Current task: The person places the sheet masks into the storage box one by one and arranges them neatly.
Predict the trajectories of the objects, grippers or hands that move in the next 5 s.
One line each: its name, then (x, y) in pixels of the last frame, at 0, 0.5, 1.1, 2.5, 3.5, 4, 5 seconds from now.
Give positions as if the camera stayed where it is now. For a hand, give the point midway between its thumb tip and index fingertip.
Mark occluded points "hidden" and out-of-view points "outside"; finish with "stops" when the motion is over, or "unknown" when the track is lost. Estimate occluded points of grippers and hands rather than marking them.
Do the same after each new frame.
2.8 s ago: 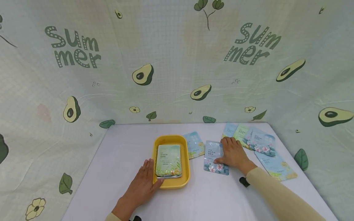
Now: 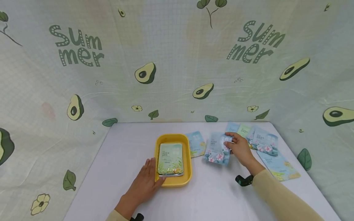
blue sheet mask with pink flowers: (218, 149) (208, 144) (179, 146) (169, 156) (173, 156) stops
light blue sheet mask with yellow flowers: (196, 144) (196, 144) (196, 144) (196, 144) (195, 143) (201, 146) (220, 156)
right hand: (227, 139) (217, 133) (185, 135) (177, 143) (193, 150) (202, 152) (221, 159)

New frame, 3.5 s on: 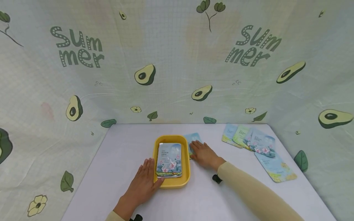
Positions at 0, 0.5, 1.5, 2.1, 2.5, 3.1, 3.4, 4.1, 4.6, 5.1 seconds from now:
light blue sheet mask with yellow flowers: (194, 144) (200, 146) (218, 156) (219, 157) (219, 156) (218, 156) (218, 156) (216, 153) (214, 149) (213, 142)
right hand: (192, 151) (201, 153) (219, 161) (221, 151) (220, 152) (222, 152) (222, 150) (223, 145) (222, 142) (222, 135)

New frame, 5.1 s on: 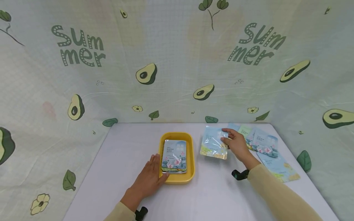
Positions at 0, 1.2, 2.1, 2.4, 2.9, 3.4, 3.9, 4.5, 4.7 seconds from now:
light blue sheet mask with yellow flowers: (215, 142) (178, 148) (173, 152) stops
right hand: (224, 135) (185, 138) (178, 144) (179, 143) (186, 139) (204, 140) (234, 146) (256, 151) (253, 152)

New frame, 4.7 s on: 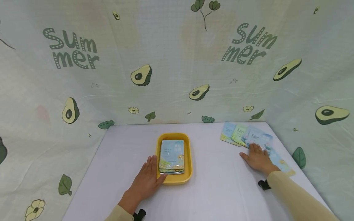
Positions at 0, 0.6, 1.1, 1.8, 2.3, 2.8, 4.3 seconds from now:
blue sheet mask with pink flowers: (260, 142) (240, 145) (215, 150) (208, 152) (209, 152) (208, 153) (208, 150)
right hand: (249, 150) (231, 158) (208, 168) (210, 148) (210, 148) (210, 148) (213, 142)

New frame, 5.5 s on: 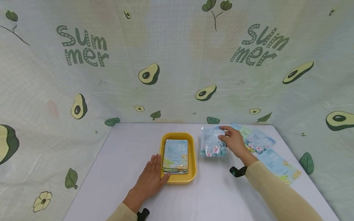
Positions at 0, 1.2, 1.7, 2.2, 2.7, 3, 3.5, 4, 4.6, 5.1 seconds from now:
blue sheet mask with pink flowers: (213, 141) (181, 146) (175, 151) (174, 153) (174, 153) stops
blue sheet mask with pink flowers: (260, 141) (260, 141) (260, 141) (260, 141) (260, 141) (260, 141) (260, 141) (260, 141) (258, 142) (248, 144)
green sheet mask: (246, 135) (246, 135) (246, 135) (246, 135) (246, 135) (246, 135) (246, 135) (246, 135) (241, 136) (230, 138)
light blue sheet mask with yellow flowers: (236, 128) (236, 128) (236, 128) (236, 128) (236, 128) (236, 128) (236, 128) (236, 128) (229, 133) (219, 136)
right hand: (222, 132) (189, 137) (182, 141) (179, 144) (182, 144) (184, 144) (196, 138) (233, 138) (236, 145) (230, 148)

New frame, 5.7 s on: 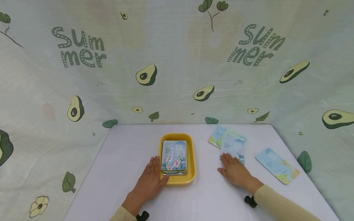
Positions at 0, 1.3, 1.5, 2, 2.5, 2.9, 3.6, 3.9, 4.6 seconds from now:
blue sheet mask with pink flowers: (233, 150) (214, 157) (215, 157) (215, 157) (216, 156) (215, 152) (209, 150) (208, 150) (208, 139)
right hand: (222, 165) (214, 153) (214, 153) (218, 153) (220, 146) (221, 142) (216, 145) (216, 145) (217, 134)

